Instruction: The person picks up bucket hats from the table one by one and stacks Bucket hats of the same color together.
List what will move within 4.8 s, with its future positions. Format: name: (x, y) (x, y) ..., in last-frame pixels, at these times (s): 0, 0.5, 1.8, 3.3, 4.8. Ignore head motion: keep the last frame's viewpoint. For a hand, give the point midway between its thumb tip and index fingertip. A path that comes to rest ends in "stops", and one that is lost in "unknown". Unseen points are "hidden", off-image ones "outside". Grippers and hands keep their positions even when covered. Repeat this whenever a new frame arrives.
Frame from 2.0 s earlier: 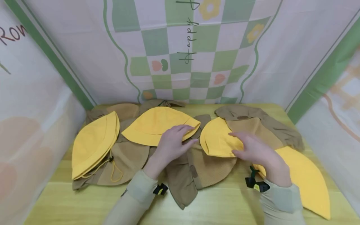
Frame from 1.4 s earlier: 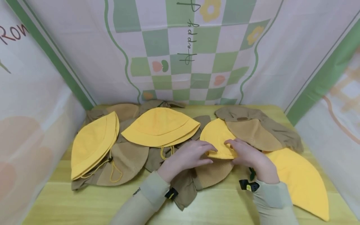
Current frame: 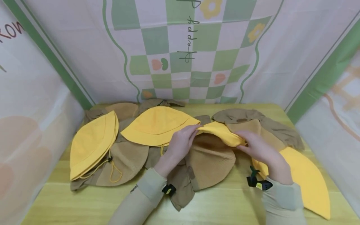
yellow bucket hat: (220, 133) (209, 126) (205, 120) (205, 133) (204, 134)
left hand: (208, 128) (194, 117) (176, 107) (179, 125) (147, 112)
right hand: (241, 141) (238, 142) (246, 117) (240, 123) (241, 123)

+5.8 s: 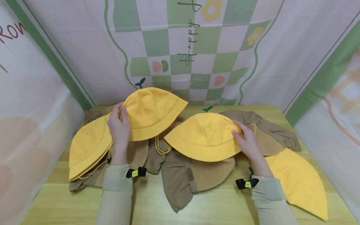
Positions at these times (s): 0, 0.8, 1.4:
yellow bucket hat: (205, 136) (211, 137) (213, 138)
yellow bucket hat: (151, 113) (167, 116) (170, 116)
left hand: (132, 105) (144, 105) (148, 104)

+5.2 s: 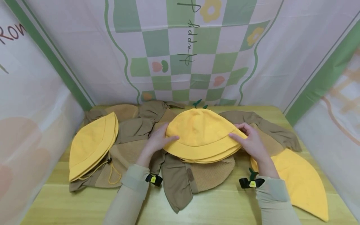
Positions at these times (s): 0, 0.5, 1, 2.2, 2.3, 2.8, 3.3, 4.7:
yellow bucket hat: (209, 157) (209, 157) (206, 157) (203, 156) stops
yellow bucket hat: (201, 133) (201, 132) (198, 131) (197, 133) stops
yellow bucket hat: (93, 146) (93, 146) (93, 146) (93, 146) (93, 146) (93, 146) (93, 146) (98, 140)
left hand: (183, 131) (184, 130) (180, 127) (176, 125) (176, 126) (162, 125) (140, 126) (88, 136)

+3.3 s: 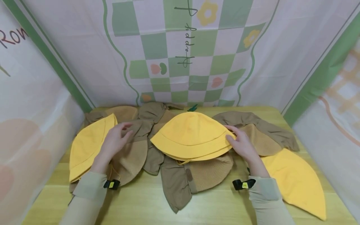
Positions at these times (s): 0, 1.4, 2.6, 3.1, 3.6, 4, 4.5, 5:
yellow bucket hat: (193, 134) (193, 134) (192, 134) (193, 134) (192, 134) (198, 135) (206, 138) (203, 149)
yellow bucket hat: (89, 146) (98, 141) (101, 126) (109, 119) (128, 120) (150, 124) (170, 126) (183, 128)
left hand: (140, 127) (88, 138) (86, 118) (95, 111) (114, 108) (140, 110) (162, 112) (177, 113)

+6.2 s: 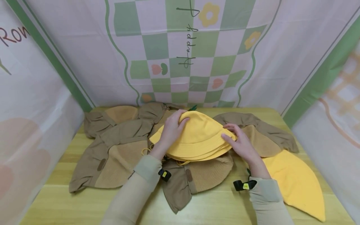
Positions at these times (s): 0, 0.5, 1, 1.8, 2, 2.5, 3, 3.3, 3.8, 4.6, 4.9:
yellow bucket hat: (196, 133) (197, 134) (196, 133) (193, 134) (193, 134) (193, 133) (192, 131) (192, 131) stops
left hand: (196, 115) (197, 114) (186, 119) (179, 129) (180, 130) (179, 127) (179, 125) (179, 124) stops
right hand: (230, 130) (231, 133) (232, 133) (231, 132) (231, 131) (232, 131) (230, 130) (231, 132) (239, 139) (258, 172) (260, 173)

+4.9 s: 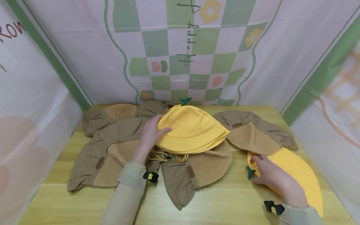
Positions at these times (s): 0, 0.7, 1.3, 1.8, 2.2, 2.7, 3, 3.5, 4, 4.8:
yellow bucket hat: (190, 128) (189, 128) (189, 128) (189, 128) (189, 128) (189, 128) (188, 126) (178, 124) hidden hidden
yellow bucket hat: (292, 174) (296, 169) (285, 151) (270, 149) (258, 145) (233, 141) (220, 139) (205, 133) (199, 132) (189, 132)
right hand: (260, 171) (269, 156) (289, 142) (288, 134) (277, 128) (254, 122) (242, 118) (223, 110) (211, 106) (200, 104)

